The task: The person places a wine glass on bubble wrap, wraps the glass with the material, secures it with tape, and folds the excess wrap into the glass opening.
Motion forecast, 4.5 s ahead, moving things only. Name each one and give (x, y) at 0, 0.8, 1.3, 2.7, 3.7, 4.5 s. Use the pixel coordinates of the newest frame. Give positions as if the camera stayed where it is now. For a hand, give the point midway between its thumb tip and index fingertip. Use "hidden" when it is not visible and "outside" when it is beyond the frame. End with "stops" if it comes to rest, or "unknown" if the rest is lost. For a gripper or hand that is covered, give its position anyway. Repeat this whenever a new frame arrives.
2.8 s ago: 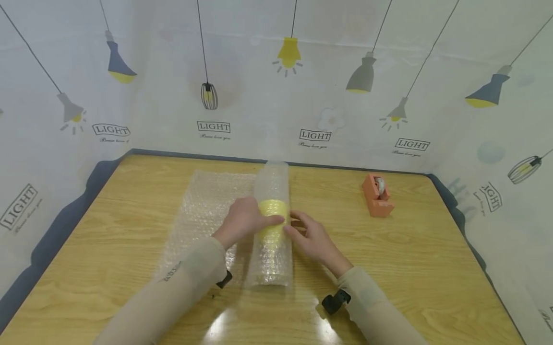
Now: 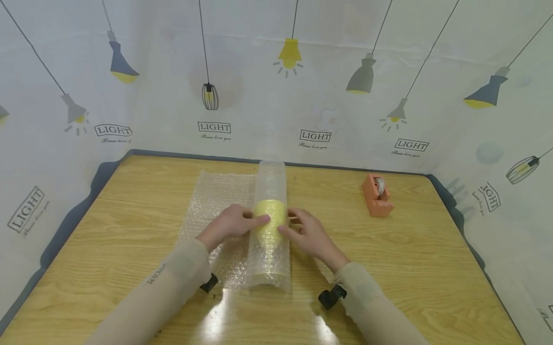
yellow wine glass: (270, 228) (264, 228) (263, 228) (258, 228) (270, 234) (266, 232)
clear bubble wrap sheet: (241, 230) (241, 229) (241, 229) (239, 229) (253, 236) (252, 235)
left hand: (263, 215) (255, 213) (251, 213) (256, 214) (265, 224) (260, 225)
right hand: (282, 215) (274, 216) (271, 215) (271, 213) (278, 215) (275, 216)

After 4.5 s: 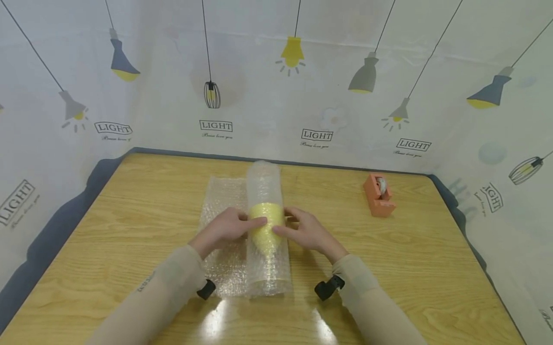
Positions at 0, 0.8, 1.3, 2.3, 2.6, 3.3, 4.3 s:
yellow wine glass: (267, 232) (263, 233) (261, 233) (255, 233) (254, 233) (251, 232) (248, 232)
clear bubble wrap sheet: (253, 235) (251, 234) (249, 235) (244, 235) (243, 235) stops
left hand: (261, 224) (253, 222) (251, 217) (249, 219) (250, 220) (245, 221) (242, 216)
right hand: (277, 215) (272, 216) (270, 217) (260, 216) (259, 216) (262, 218) (259, 221)

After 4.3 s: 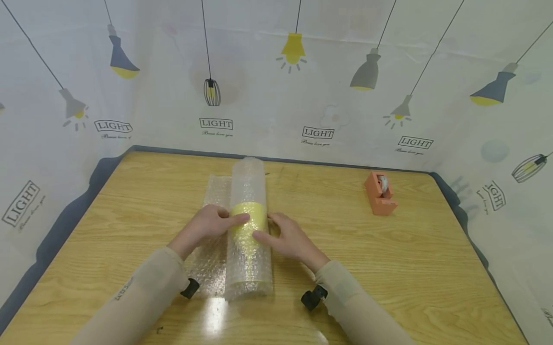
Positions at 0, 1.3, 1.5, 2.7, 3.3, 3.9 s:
clear bubble wrap sheet: (239, 233) (233, 233) (233, 233) (241, 232) (248, 232) (252, 230)
left hand: (242, 214) (228, 216) (226, 216) (235, 216) (240, 218) (242, 216)

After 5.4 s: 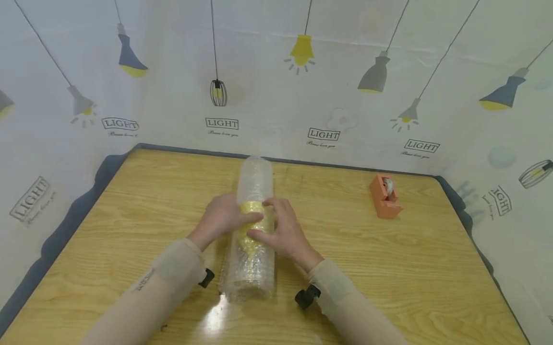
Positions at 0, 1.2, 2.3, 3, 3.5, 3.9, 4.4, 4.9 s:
clear bubble wrap sheet: (251, 231) (253, 232) (263, 232) (260, 232) (257, 232) (256, 232) (259, 231) (262, 230)
right hand: (258, 216) (266, 215) (272, 214) (266, 213) (261, 213) (264, 213) (272, 214) (276, 213)

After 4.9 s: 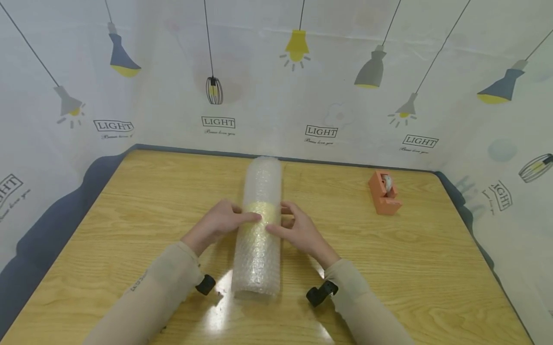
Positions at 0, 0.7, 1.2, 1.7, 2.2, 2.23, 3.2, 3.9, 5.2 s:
right hand: (273, 211) (276, 210) (273, 212) (266, 211) (260, 211) (260, 211) (272, 214) stops

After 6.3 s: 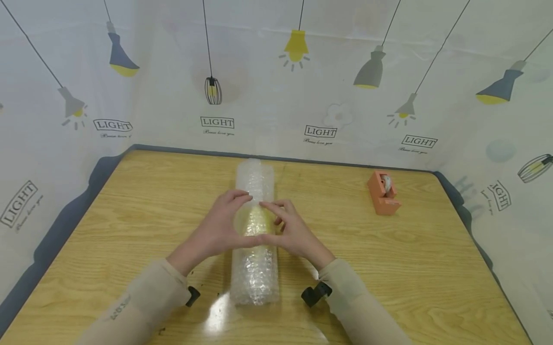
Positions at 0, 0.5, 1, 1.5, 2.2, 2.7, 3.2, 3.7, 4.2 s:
right hand: (261, 217) (258, 216) (262, 217) (292, 220) (369, 200) (387, 195) (382, 200) stops

